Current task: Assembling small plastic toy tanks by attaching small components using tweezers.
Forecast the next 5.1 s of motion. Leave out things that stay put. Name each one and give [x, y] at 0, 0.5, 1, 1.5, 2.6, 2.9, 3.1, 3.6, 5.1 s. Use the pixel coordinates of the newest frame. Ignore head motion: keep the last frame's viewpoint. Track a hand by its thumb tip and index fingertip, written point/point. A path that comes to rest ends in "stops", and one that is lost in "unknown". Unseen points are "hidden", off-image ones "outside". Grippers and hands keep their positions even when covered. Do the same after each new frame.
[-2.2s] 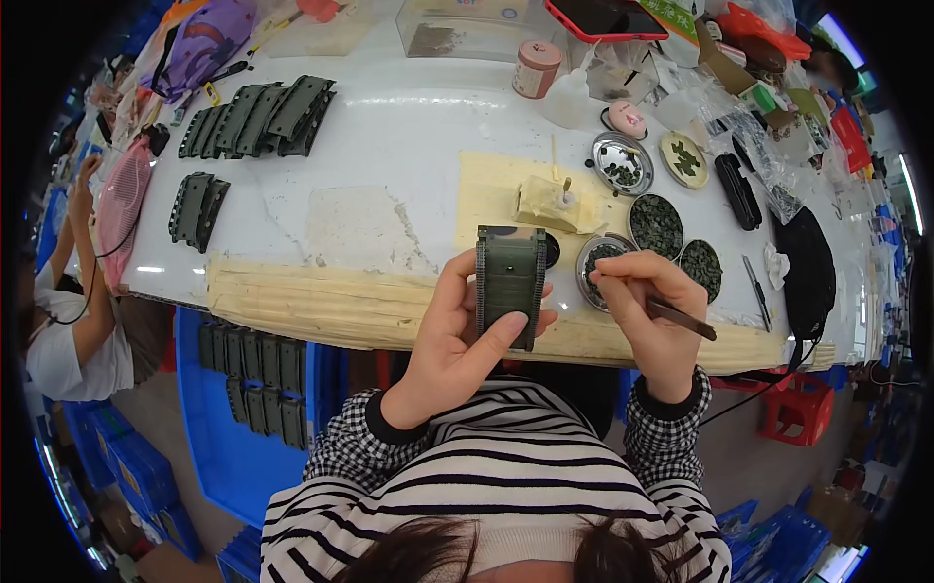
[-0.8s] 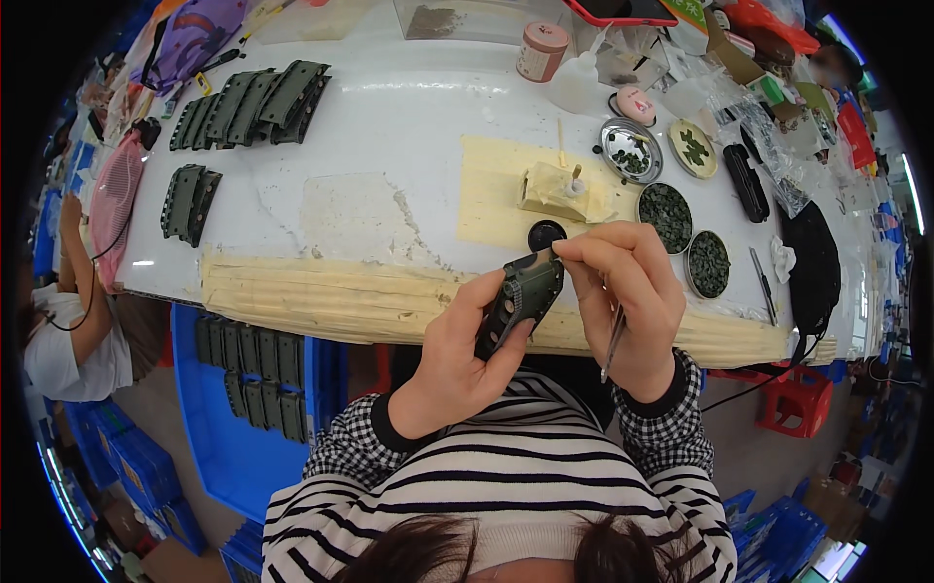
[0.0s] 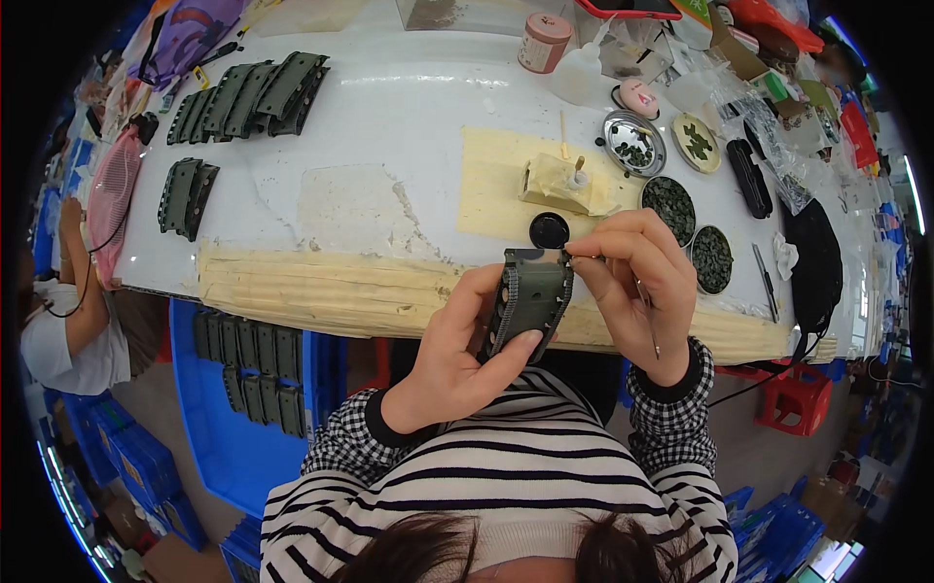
green toy tank hull: [530, 302] [530, 299] [531, 304] [528, 296] [515, 282] [511, 282] [507, 282] [514, 278] [515, 272]
metal tweezers: [648, 310] [641, 315] [609, 339] [630, 345] hidden hidden hidden [691, 328] [613, 350]
left hand: [523, 337]/[524, 271] [529, 338]/[529, 266] [526, 340]/[527, 270] [528, 329]/[524, 262] [522, 313]/[510, 250] [518, 313]/[510, 250] [515, 314]/[506, 247] [525, 312]/[527, 244] [521, 287]/[524, 242]
right hand: [578, 259]/[581, 244] [579, 256]/[586, 244] [578, 266]/[585, 248] [590, 268]/[595, 248] [725, 258]/[730, 248] [725, 259]/[729, 241] [726, 263]/[730, 245] [644, 267]/[638, 238] [572, 287]/[574, 253]

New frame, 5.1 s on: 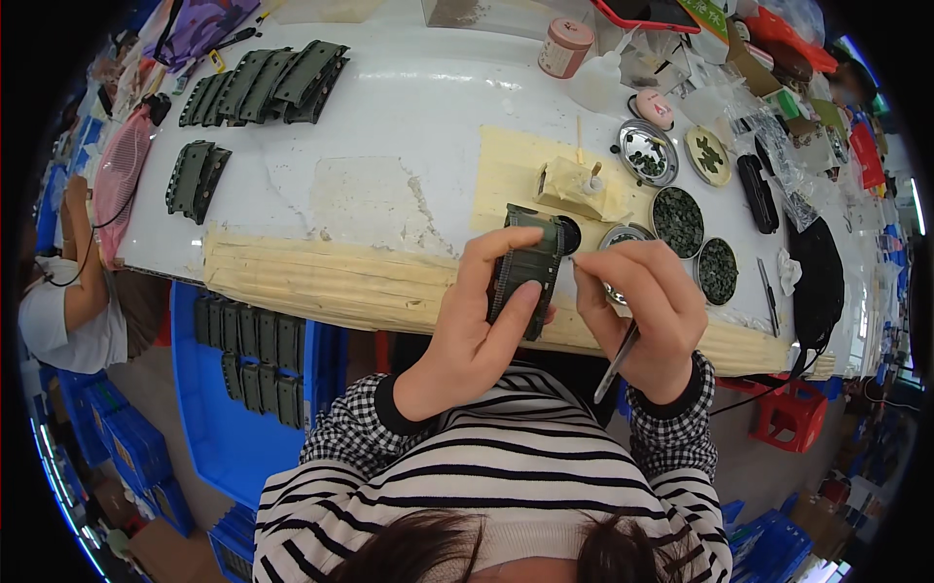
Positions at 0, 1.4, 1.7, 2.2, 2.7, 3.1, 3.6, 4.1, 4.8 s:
green toy tank hull: [527, 273] [544, 293] [542, 281] [528, 284] [528, 286] [507, 291] [503, 311] stops
metal tweezers: [620, 354] [607, 351] [649, 336] [635, 344] [622, 357] [683, 268] [642, 223] [674, 282] [693, 262]
thin glue applicator stick: [595, 171] [595, 171] [595, 171] [595, 171] [595, 171] [595, 171] [602, 172] [581, 240] [621, 207]
left hand: [532, 288]/[537, 243] [532, 315]/[548, 233] [529, 313]/[526, 240] [518, 310]/[508, 250] [521, 316]/[508, 255] [502, 292]/[513, 242] [482, 255]/[542, 247] [490, 259]/[558, 249] [484, 256]/[550, 242]
right hand: [582, 290]/[587, 256] [573, 284]/[574, 250] [582, 284]/[606, 245] [579, 289]/[593, 254] [584, 294]/[593, 259] [636, 207]/[647, 179] [615, 177]/[622, 165] [610, 229]/[599, 220] [642, 203]/[631, 194]

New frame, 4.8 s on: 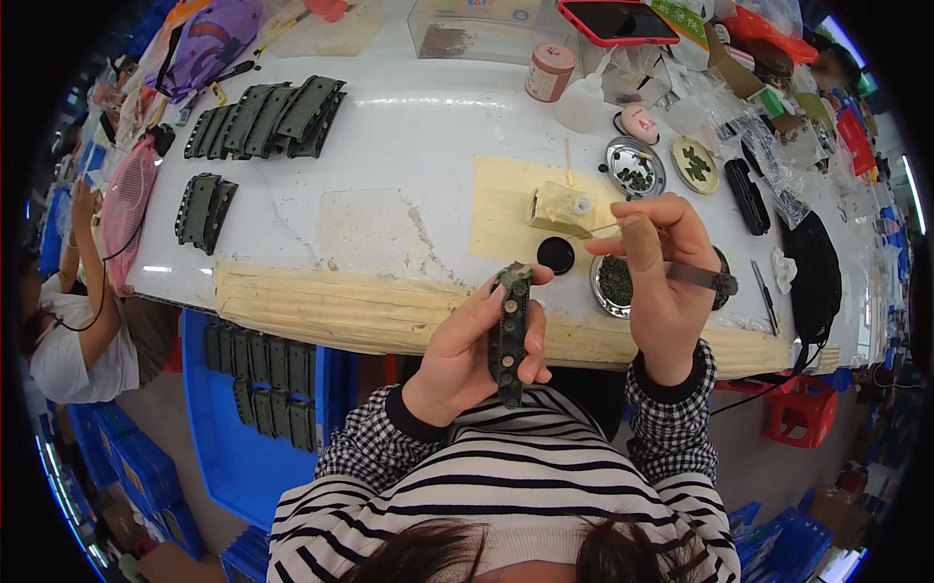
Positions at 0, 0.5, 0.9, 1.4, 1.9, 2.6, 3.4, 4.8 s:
green toy tank hull: [509, 332] [526, 299] [509, 316] [509, 314] [505, 310] [510, 318] [525, 306] [479, 286]
metal tweezers: [680, 273] [687, 292] [651, 305] [654, 300] [611, 246] [618, 353] [629, 349] [631, 347]
thin glue applicator stick: [609, 226] [611, 219] [570, 268] [571, 263] [576, 230] [582, 193] stops
left hand: [483, 280]/[546, 263] [521, 319]/[510, 240] [536, 329]/[511, 243] [534, 327]/[510, 245] [530, 322]/[503, 246] [535, 331]/[507, 252] [509, 314]/[522, 254] [467, 273]/[492, 240]
right hand: [627, 221]/[618, 212] [633, 219]/[633, 210] [596, 260]/[587, 253] [603, 249]/[592, 246] [592, 208]/[596, 193] [552, 298]/[556, 281] [557, 306]/[565, 278] [563, 310]/[579, 272]

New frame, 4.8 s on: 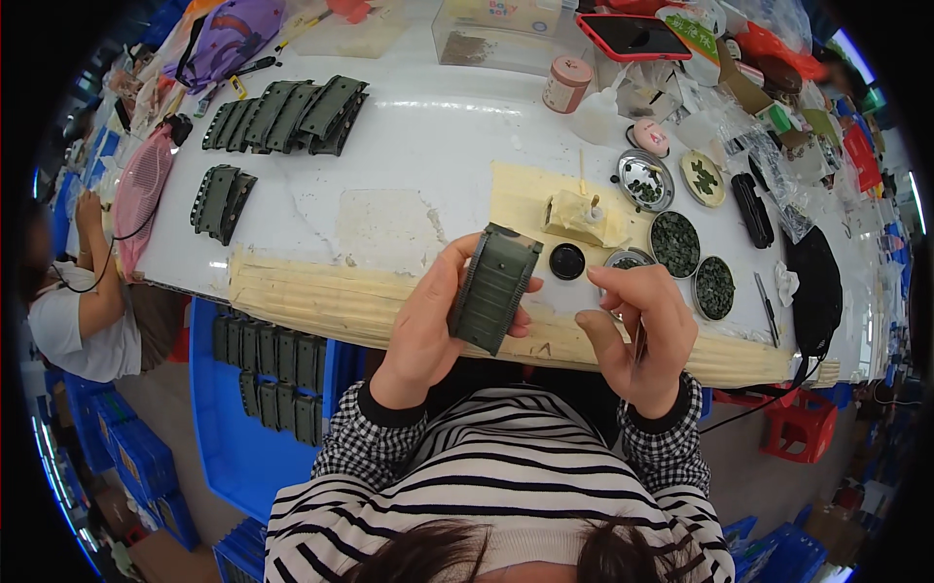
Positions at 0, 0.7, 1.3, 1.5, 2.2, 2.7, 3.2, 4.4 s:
green toy tank hull: [495, 287] [392, 216] stops
green toy tank hull: [215, 200] [215, 200] [215, 198] [422, 289] [504, 301] [507, 291] [527, 297] [537, 308]
metal tweezers: [636, 350] [654, 330] [661, 347] [606, 350] [715, 331] [695, 281] stops
left hand: [484, 274]/[507, 244] [339, 200]/[305, 177] [230, 202]/[198, 191] [418, 328]/[403, 240] [478, 270]/[513, 265] [502, 276]/[513, 257] [520, 285]/[538, 278] [537, 291]/[547, 310]
right hand: [573, 313]/[590, 277] [603, 279]/[610, 265] [611, 297]/[619, 281] [532, 359]/[558, 256] [762, 318]/[685, 286] [663, 265]/[659, 268] [658, 264]/[655, 264] [666, 259]/[660, 260]

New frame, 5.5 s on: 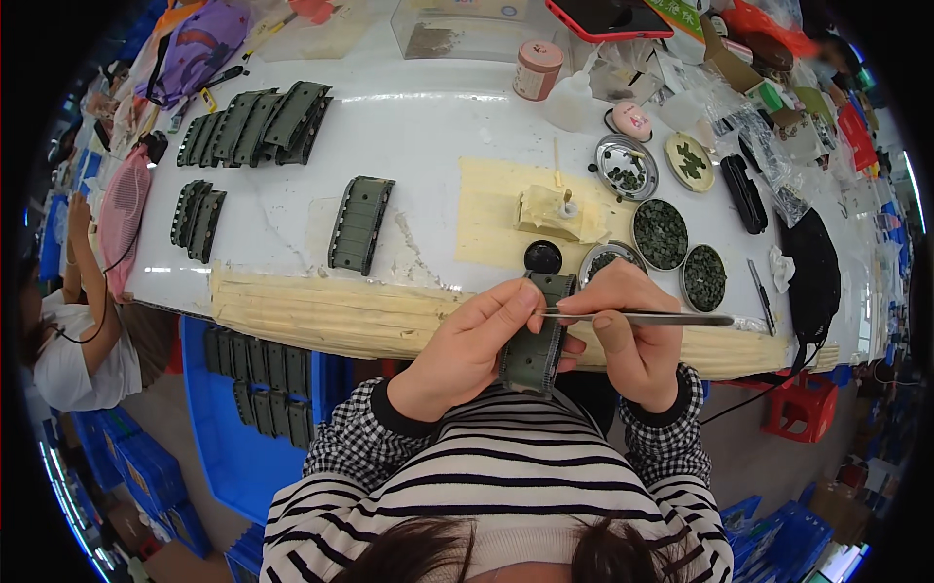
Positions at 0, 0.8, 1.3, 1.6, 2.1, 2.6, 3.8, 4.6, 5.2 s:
green toy tank hull: [536, 334] [523, 315] [523, 316] [479, 294] [438, 275] [439, 287] [451, 287] [452, 293] [457, 293]
metal tweezers: [636, 318] [588, 391] [590, 385] [641, 299] [615, 282] [645, 317] [606, 332] [595, 355] [597, 371]
left hand: [521, 287]/[534, 325] [512, 277]/[531, 312] [508, 283]/[529, 314] [478, 288]/[472, 227] [422, 269]/[442, 226] [429, 273]/[438, 244] [446, 276]/[456, 247] [446, 278]/[454, 250] [449, 279]/[464, 249]
right hand: [582, 320]/[571, 304] [525, 385]/[540, 332] [525, 377]/[540, 330] [599, 278]/[588, 271] [570, 265]/[569, 261] [598, 297]/[585, 285] [546, 322]/[534, 307] [530, 342]/[527, 320] [534, 362]/[529, 328]

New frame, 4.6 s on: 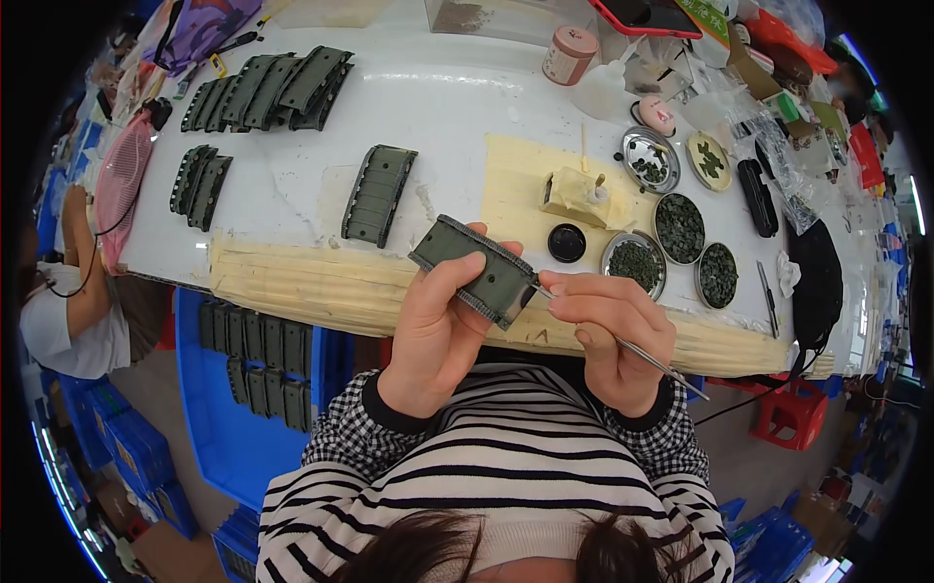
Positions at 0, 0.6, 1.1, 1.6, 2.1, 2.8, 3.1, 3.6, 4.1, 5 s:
green toy tank hull: [474, 271] [479, 271] [488, 275] [492, 276] [493, 277] [497, 272] [482, 225] [484, 190] [504, 242] [501, 244]
metal tweezers: [623, 341] [625, 358] [629, 361] [631, 365] [630, 367] [636, 370] [700, 345] [672, 355] [639, 365] [630, 367]
left hand: [471, 255]/[477, 227] [474, 256]/[488, 227] [481, 258]/[497, 232] [485, 261]/[503, 233] [488, 261]/[506, 233] [489, 254]/[514, 227] [440, 212]/[477, 171] [416, 177]/[515, 188] [440, 214]/[497, 196] [445, 218]/[493, 201]
right hand: [558, 325]/[556, 302] [560, 346]/[561, 310] [563, 356]/[564, 319] [564, 364]/[567, 327] [566, 361]/[566, 331] [573, 381]/[571, 326] [694, 370]/[654, 302] [623, 357]/[617, 309] [568, 352]/[589, 309] [567, 337]/[581, 299]

